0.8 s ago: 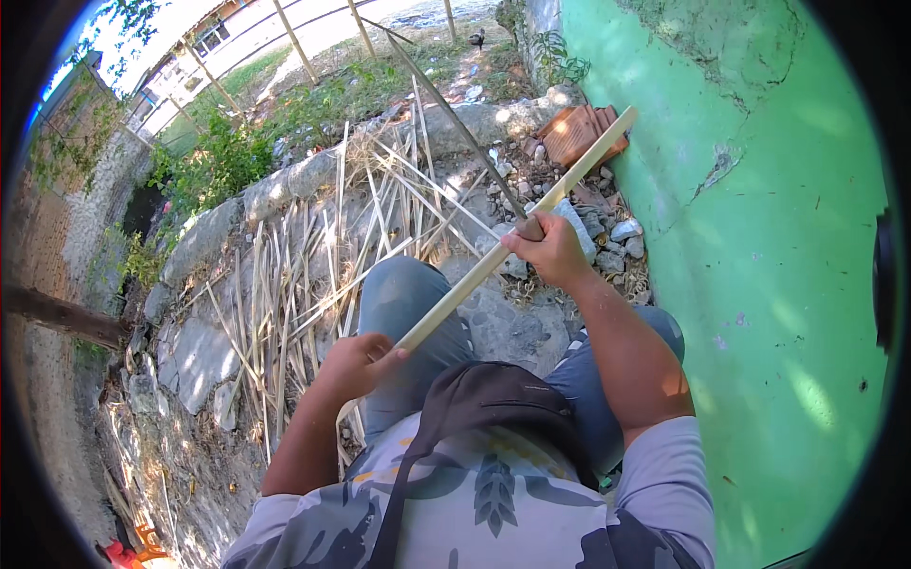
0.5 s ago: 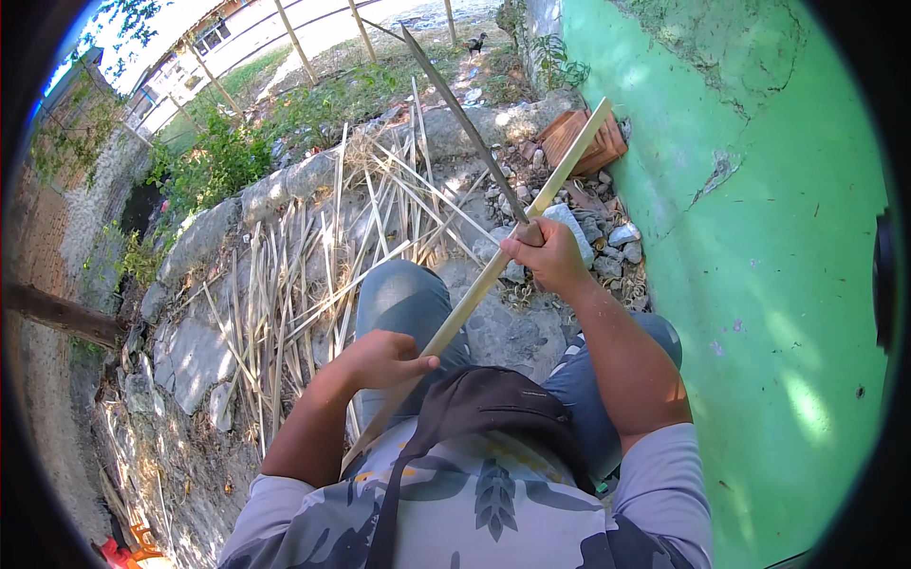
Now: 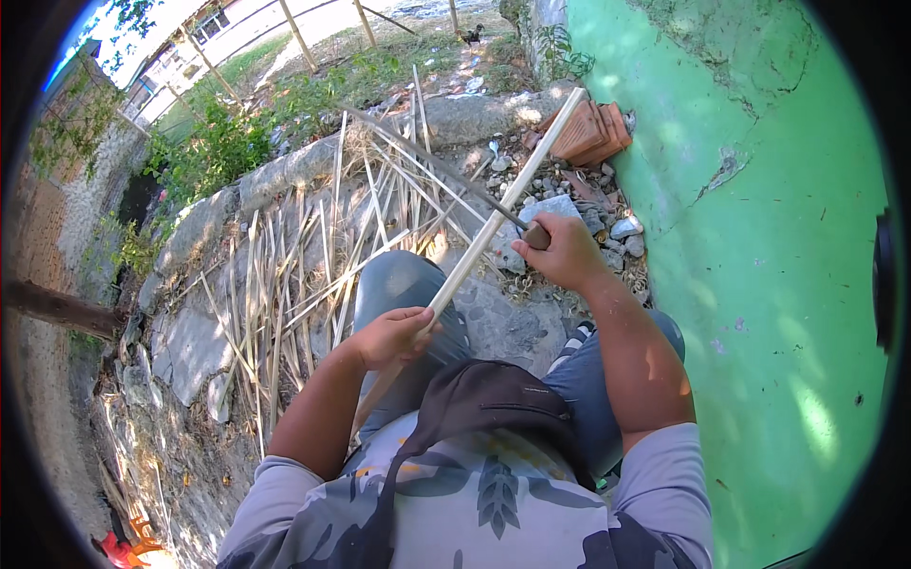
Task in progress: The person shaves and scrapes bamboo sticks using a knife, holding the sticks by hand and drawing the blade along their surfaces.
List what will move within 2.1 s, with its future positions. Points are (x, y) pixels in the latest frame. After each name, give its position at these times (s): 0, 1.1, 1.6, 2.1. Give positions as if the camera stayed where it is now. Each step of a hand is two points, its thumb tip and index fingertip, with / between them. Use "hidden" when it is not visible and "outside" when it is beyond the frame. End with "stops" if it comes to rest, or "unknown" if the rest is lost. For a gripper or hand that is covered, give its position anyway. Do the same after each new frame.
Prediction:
long pale bamboo stick: (471, 256) (455, 268) stops
long knife with dark handle: (447, 172) (426, 243) (450, 206) (423, 250)
left hand: (429, 309)/(440, 328) (435, 316)/(438, 324) (442, 319)/(433, 332) (446, 329)/(435, 332)
right hand: (516, 246)/(535, 238) (518, 261)/(526, 252) (529, 252)/(534, 245) (517, 266)/(522, 258)

